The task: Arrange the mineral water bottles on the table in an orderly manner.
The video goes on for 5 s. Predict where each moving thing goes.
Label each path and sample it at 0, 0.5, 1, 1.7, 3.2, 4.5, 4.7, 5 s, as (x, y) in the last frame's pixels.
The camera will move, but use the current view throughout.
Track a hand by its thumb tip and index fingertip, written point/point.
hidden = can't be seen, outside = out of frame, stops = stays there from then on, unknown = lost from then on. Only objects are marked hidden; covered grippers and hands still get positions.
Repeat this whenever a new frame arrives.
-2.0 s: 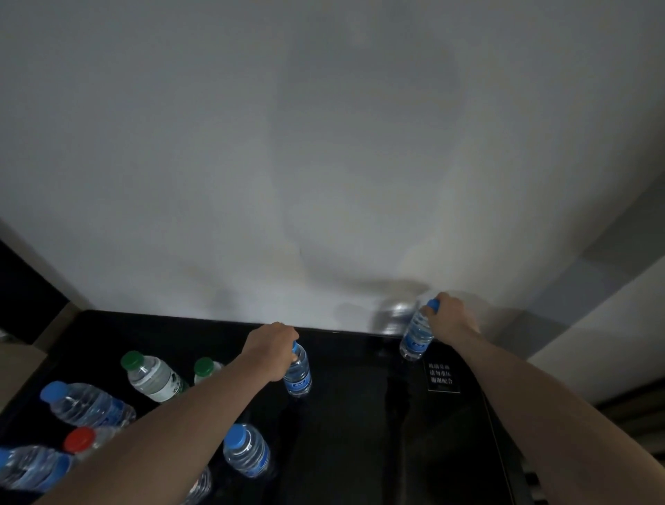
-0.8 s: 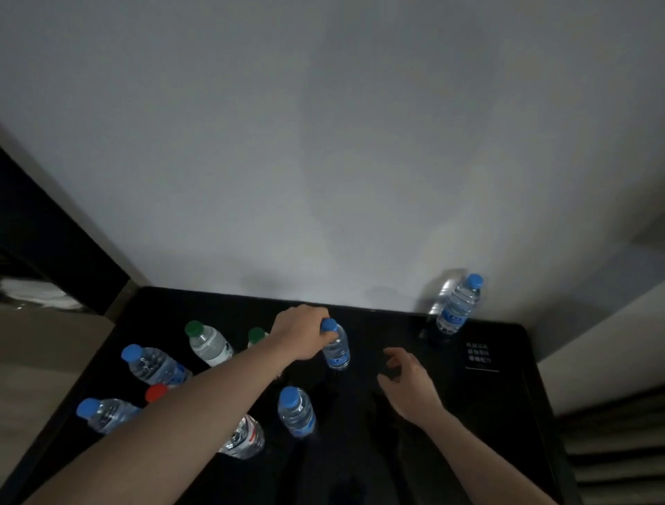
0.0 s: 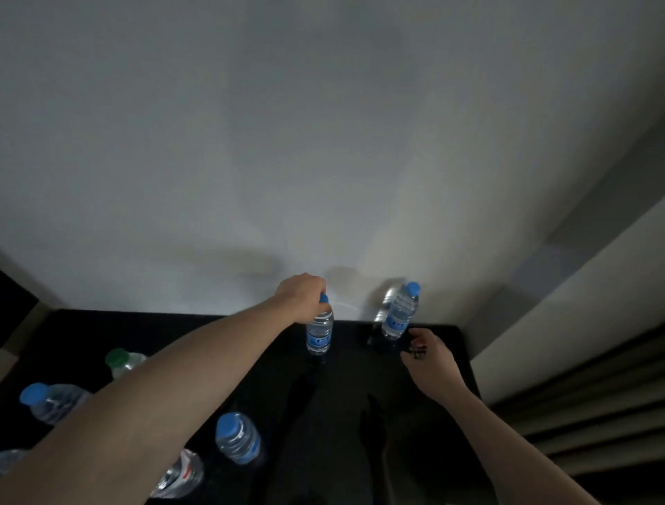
blue-capped water bottle: (400, 311) (400, 311) (403, 312) (418, 313) stops
blue-capped water bottle: (320, 327) (363, 309) (380, 314) (396, 315) (396, 315) (390, 314) stops
left hand: (329, 302)/(320, 294) (378, 286)/(370, 280) (400, 286)/(387, 282) (415, 289)/(405, 288) (406, 291)/(402, 291) (234, 403)/(246, 383) (164, 451)/(176, 424) (117, 478)/(132, 445)
right hand: (402, 353)/(409, 331) (425, 290)/(423, 271) (418, 291)/(414, 277) (438, 295)/(431, 287) (440, 299)/(430, 291) (332, 408)/(324, 381) (270, 433)/(260, 396) (228, 431)/(214, 404)

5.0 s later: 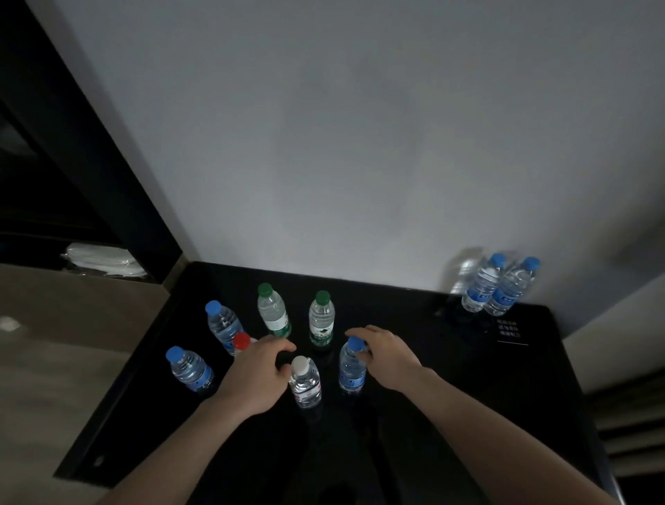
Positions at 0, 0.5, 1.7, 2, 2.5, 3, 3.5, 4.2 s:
blue-capped water bottle: (352, 365) (355, 366) (356, 379) (345, 383) (353, 381) (389, 331) (434, 290) (451, 281)
blue-capped water bottle: (224, 326) (224, 326) (224, 326) (229, 328) (229, 320) (245, 233) (356, 244) (393, 279)
left hand: (291, 364)/(298, 345) (302, 364)/(309, 352) (218, 328)/(222, 309) (208, 315)/(213, 296) (212, 294)/(204, 293) (244, 197)/(237, 195) (366, 210)/(361, 203) (408, 250)/(407, 244)
right hand: (360, 351)/(347, 330) (362, 351)/(357, 334) (354, 362)/(346, 350) (344, 365)/(338, 351) (359, 363)/(352, 344) (406, 309)/(393, 297) (442, 264)/(439, 263) (460, 256)/(457, 254)

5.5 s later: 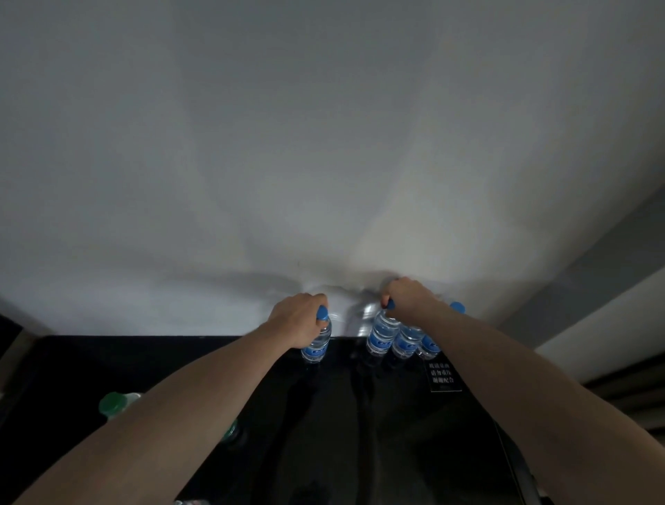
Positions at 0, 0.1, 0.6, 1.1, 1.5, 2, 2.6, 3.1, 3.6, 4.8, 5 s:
blue-capped water bottle: (433, 342) (433, 342) (433, 342) (433, 342) (444, 333) (439, 332) (438, 333) (446, 327) stops
blue-capped water bottle: (317, 337) (317, 338) (339, 335) (362, 331) (363, 332) (365, 330) (364, 331) (350, 336) stops
left hand: (323, 320)/(324, 312) (324, 320)/(325, 312) (345, 313)/(347, 308) (368, 307)/(371, 298) (372, 305)/(371, 291) (374, 305)/(370, 293) (373, 309)/(368, 294) (207, 457)/(217, 416) outside outside outside
right hand: (390, 307)/(386, 308) (389, 306)/(385, 307) (413, 319)/(404, 299) (452, 325)/(440, 298) (471, 326)/(452, 302) (464, 313)/(447, 303) (471, 318)/(454, 300) (330, 473)/(328, 419) outside outside outside/(146, 491)

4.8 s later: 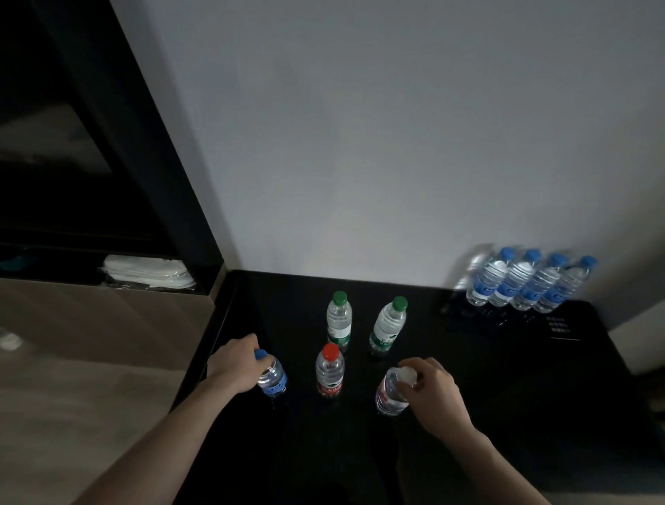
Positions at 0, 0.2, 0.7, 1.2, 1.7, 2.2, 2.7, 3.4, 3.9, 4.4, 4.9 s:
blue-capped water bottle: (270, 375) (274, 343) (291, 275) (295, 271) (291, 324) (290, 318) stops
green-capped water bottle: (339, 320) (339, 320) (339, 320) (339, 320) (339, 320) (339, 320) (347, 316) (401, 278) (410, 275) (416, 274) (417, 276)
green-capped water bottle: (388, 326) (388, 326) (388, 327) (395, 332) (414, 332) (409, 327) (436, 311) (464, 276) stops
left hand: (271, 352)/(257, 356) (274, 318)/(259, 321) (297, 243)/(281, 243) (300, 239)/(286, 240) (298, 302)/(286, 295) (328, 299)/(308, 279) (363, 287)/(352, 279) (418, 246)/(408, 241) (429, 241)/(418, 237) (436, 239)/(426, 236) (437, 242)/(429, 238)
right hand: (397, 382)/(397, 365) (394, 356)/(402, 338) (400, 309)/(399, 295) (407, 308)/(413, 302) (418, 309)/(426, 301) (416, 303)/(424, 297) (448, 278)/(458, 276) (475, 244)/(488, 242) (479, 248)/(488, 245) (490, 251)/(491, 247) (487, 250)/(488, 244)

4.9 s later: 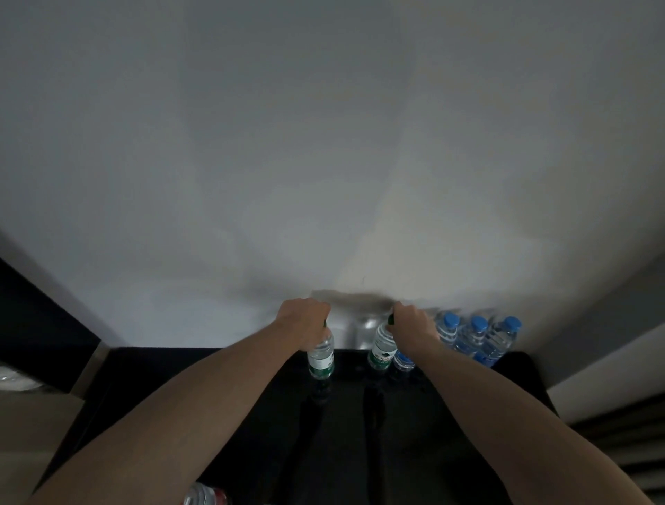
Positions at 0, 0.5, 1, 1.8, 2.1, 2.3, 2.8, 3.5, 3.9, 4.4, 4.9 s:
green-capped water bottle: (321, 354) (333, 349) (351, 347) (360, 344) stops
red-capped water bottle: (206, 496) (206, 496) (206, 496) (206, 496) (206, 496) (206, 496) (206, 496) (210, 497) (203, 504) outside outside
left hand: (326, 324)/(320, 317) (340, 319)/(334, 312) (350, 321)/(358, 313) (364, 326)/(365, 309) (359, 323)/(363, 315) (363, 327)/(365, 316) outside/(162, 486) outside/(164, 493) outside outside outside
right hand: (395, 323)/(397, 313) (399, 325)/(405, 316) (406, 328)/(401, 318) (406, 329)/(401, 319) (406, 332)/(402, 319) (404, 347)/(400, 321) outside/(282, 468) outside outside outside outside

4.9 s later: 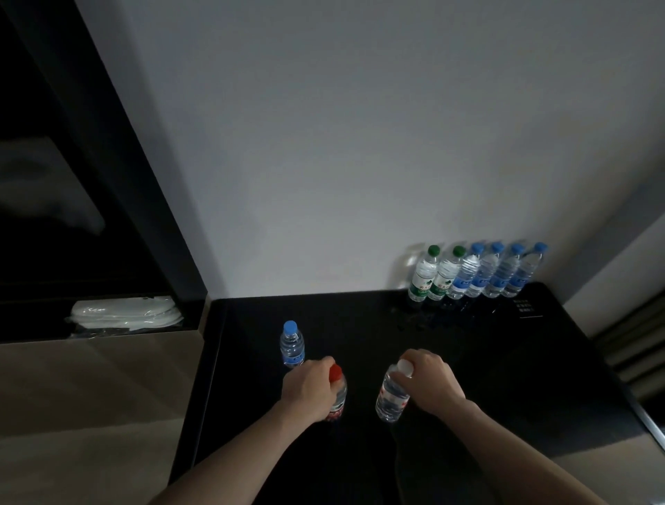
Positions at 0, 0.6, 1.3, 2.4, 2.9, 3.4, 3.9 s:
red-capped water bottle: (336, 394) (338, 380) (349, 344) (369, 309) stops
white-capped water bottle: (394, 392) (399, 324) (411, 314) (422, 291) (419, 273) (421, 263) (416, 264)
left hand: (345, 377)/(338, 371) (345, 357)/(340, 356) (359, 323)/(354, 319) (426, 278)/(423, 273) (421, 256)/(414, 255) (418, 253)/(419, 247) (412, 251)/(407, 239)
right hand: (394, 372)/(400, 370) (403, 303)/(410, 303) (420, 299)/(412, 294) (413, 311)/(416, 300) (413, 286)/(414, 286) (411, 275)/(409, 279) (412, 282)/(413, 277)

